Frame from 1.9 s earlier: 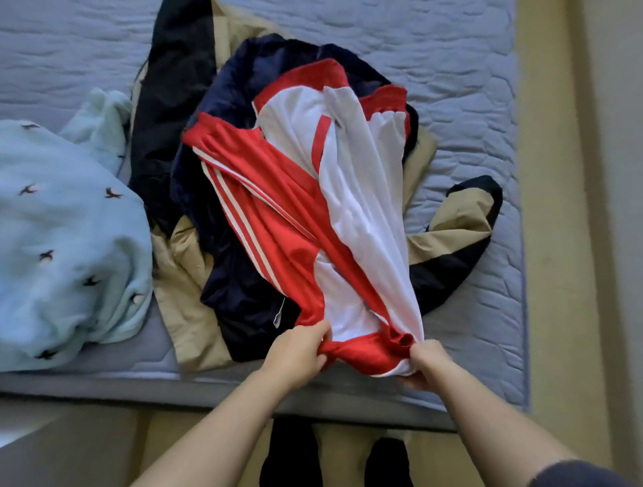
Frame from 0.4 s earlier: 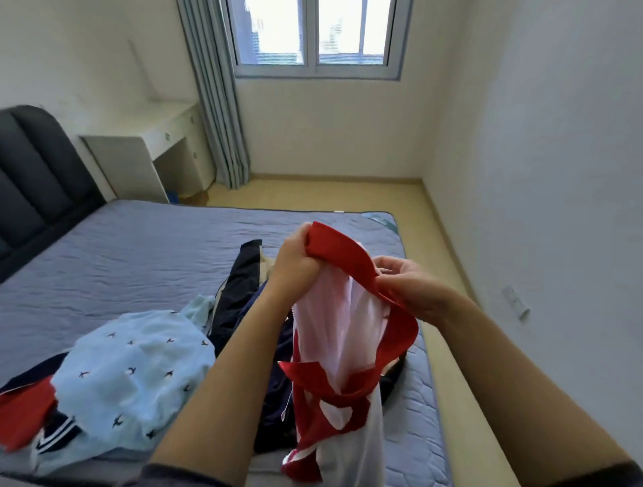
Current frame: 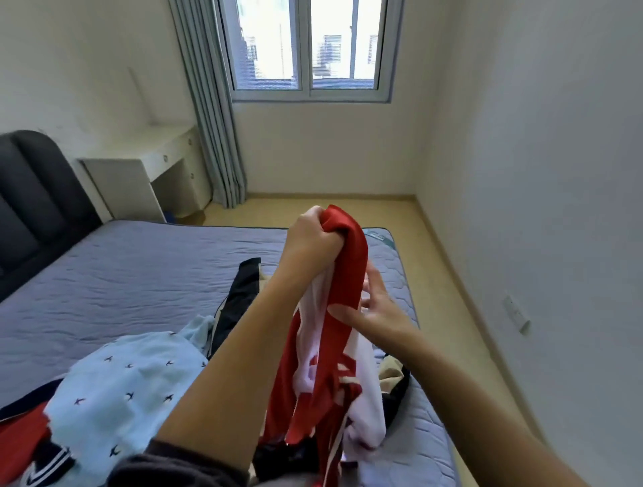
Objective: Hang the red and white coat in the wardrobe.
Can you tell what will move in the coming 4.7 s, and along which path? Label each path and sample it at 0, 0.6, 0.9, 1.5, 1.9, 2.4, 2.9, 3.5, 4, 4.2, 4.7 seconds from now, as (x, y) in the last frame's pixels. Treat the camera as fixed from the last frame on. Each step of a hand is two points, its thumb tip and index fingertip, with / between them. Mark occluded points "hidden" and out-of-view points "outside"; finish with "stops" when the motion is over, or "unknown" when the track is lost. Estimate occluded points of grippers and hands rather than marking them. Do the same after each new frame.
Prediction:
red and white zip jacket: (327, 351) (313, 337) (324, 346) (321, 313) (309, 303) (300, 297) (327, 330) (316, 362) (316, 362) (315, 367) (316, 368)
left hand: (331, 231)/(337, 230) (301, 203)/(320, 198) (264, 205)/(275, 201) (212, 191)/(206, 196) (210, 194)/(207, 209) (230, 190)/(234, 196) (270, 201)/(271, 209) (288, 354)/(293, 353) (304, 442)/(308, 441) (312, 433)/(310, 439) (311, 431)/(315, 437)
right hand: (330, 308)/(351, 253) (314, 321)/(335, 297) (377, 306)/(377, 307) (391, 263)/(400, 252) (433, 237)/(429, 247) (389, 197)/(376, 204) (352, 213)/(347, 211) (341, 351)/(341, 347) (340, 446)/(337, 444) (334, 447)/(335, 448) (331, 440)/(332, 444)

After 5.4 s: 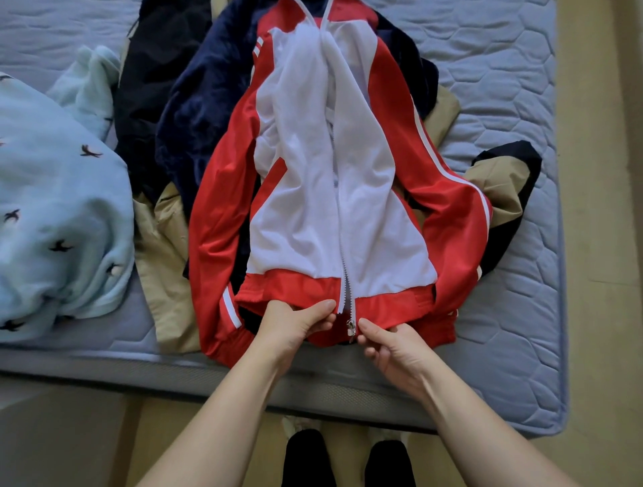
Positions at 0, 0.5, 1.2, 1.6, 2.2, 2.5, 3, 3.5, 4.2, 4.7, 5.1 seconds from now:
red and white zip jacket: (337, 186) (340, 195) (341, 199) (342, 202) (332, 201) (330, 206) (339, 189) (340, 195) (337, 218) (335, 226) (336, 229)
left hand: (334, 304)/(333, 311) (346, 307)/(347, 315) (348, 311)/(351, 321) (351, 316)/(353, 325) (338, 325)/(328, 346) (323, 351)/(297, 371) (363, 307)/(338, 301) (350, 297)/(333, 302) (319, 312)/(312, 321) (328, 289)/(315, 293) (325, 301)/(310, 315)
right hand: (355, 323)/(350, 320) (366, 324)/(362, 321) (363, 320)/(367, 320) (368, 311)/(372, 313) (352, 331)/(350, 345) (369, 284)/(364, 293) (371, 281)/(365, 293) (368, 253)/(361, 263) (399, 242)/(394, 250) (396, 253)/(391, 260) (396, 258)/(391, 264)

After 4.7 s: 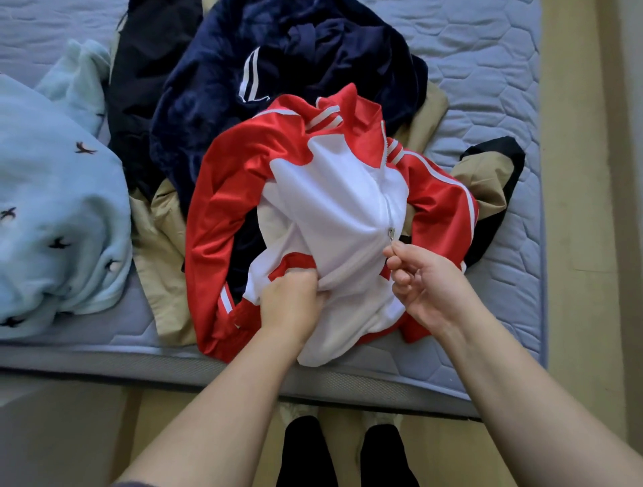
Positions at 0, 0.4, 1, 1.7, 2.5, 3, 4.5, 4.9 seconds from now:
red and white zip jacket: (330, 221) (329, 225) (334, 225) (363, 234) hidden hidden hidden hidden
left hand: (323, 281)/(311, 285) (320, 293)/(306, 306) (317, 294)/(303, 306) (405, 173)/(394, 182) unknown
right hand: (388, 245)/(382, 253) (387, 250)/(382, 256) (421, 238)/(412, 240) (417, 236)/(398, 247) unknown

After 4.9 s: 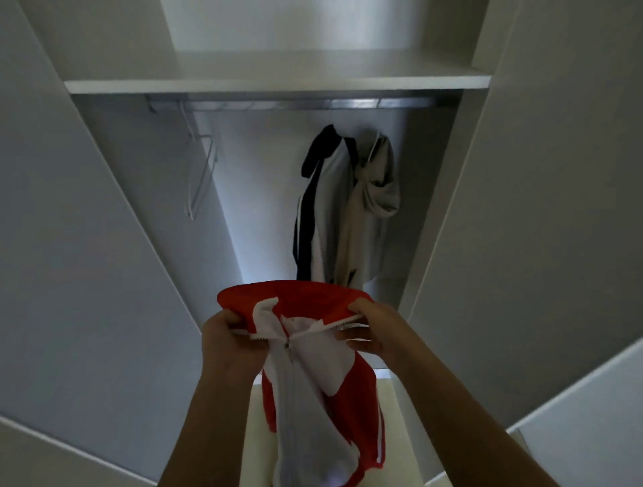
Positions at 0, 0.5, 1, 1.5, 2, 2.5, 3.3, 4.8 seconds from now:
red and white zip jacket: (311, 377) (200, 285) (176, 245) (182, 241) (165, 257) (183, 307) (243, 297) (218, 284)
white wire hanger: (204, 176) (204, 176) (200, 164) (208, 160) (232, 171) (289, 247) (329, 211) (262, 244)
left hand: (255, 318)/(255, 302) (177, 252)/(156, 251) (136, 220)/(127, 215) (144, 220)/(132, 214) (140, 220)/(121, 214) (160, 232)/(155, 225) (223, 232)/(212, 225) (186, 198)/(190, 196)
right hand: (345, 307)/(336, 315) (260, 239)/(266, 233) (194, 191)/(197, 198) (205, 175)/(200, 176) (233, 185)/(222, 185) (280, 235)/(285, 245) (342, 191)/(325, 220) (264, 247)/(251, 265)

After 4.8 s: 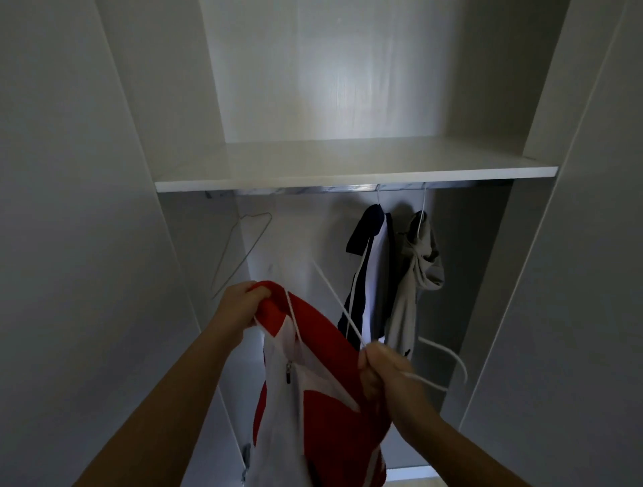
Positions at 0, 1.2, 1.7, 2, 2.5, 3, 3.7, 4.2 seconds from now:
red and white zip jacket: (316, 397) (344, 409) (407, 385) (421, 369) (429, 385) (431, 387) (409, 369) (392, 373)
white wire hanger: (352, 341) (347, 303) (381, 260) (409, 239) (422, 236) (421, 247) (408, 296) (403, 279)
left hand: (269, 293)/(274, 291) (286, 317)/(291, 326) (379, 376)/(380, 367) (404, 343)/(405, 351) (411, 383)/(407, 391) (366, 322)/(371, 322) (350, 248)/(355, 246) (322, 266)/(324, 253)
right hand: (366, 350)/(362, 375) (354, 294)/(348, 316) (390, 251)/(387, 277) (421, 231)/(417, 258) (433, 226)/(433, 255) (432, 237)/(437, 267) (412, 295)/(428, 318) (389, 278)/(400, 300)

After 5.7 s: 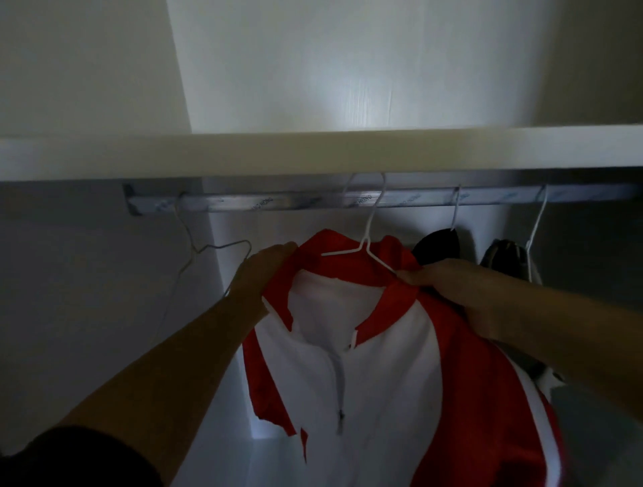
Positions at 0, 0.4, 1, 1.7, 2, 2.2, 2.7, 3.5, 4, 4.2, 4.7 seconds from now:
red and white zip jacket: (387, 372) (369, 353) (367, 376) (388, 380) (386, 381) (385, 380) (391, 398) (394, 396) (350, 388) (328, 381) (351, 377)
white wire hanger: (364, 249) (344, 256) (343, 259) (343, 259) (343, 259) (343, 259) (343, 259) (343, 259) (343, 259) (343, 259) (342, 234)
left hand: (306, 260)/(298, 250) (294, 268)/(289, 265) (303, 283)/(289, 275) (307, 287)/(291, 274) (306, 288)/(289, 276) (303, 289)/(287, 278) (290, 346)/(287, 335) (336, 444)/(328, 446) (307, 418)/(302, 416) (281, 343)/(284, 339) (371, 298)/(335, 268)
right hand: (387, 276)/(394, 288) (364, 276)/(365, 287) (359, 393)/(358, 383) (357, 396)/(351, 393) (355, 399)/(352, 393) (350, 393)/(349, 392) (352, 435)/(342, 447) (335, 360)/(324, 369) (304, 328)/(291, 341) (327, 319)/(315, 332) (419, 331)/(431, 336)

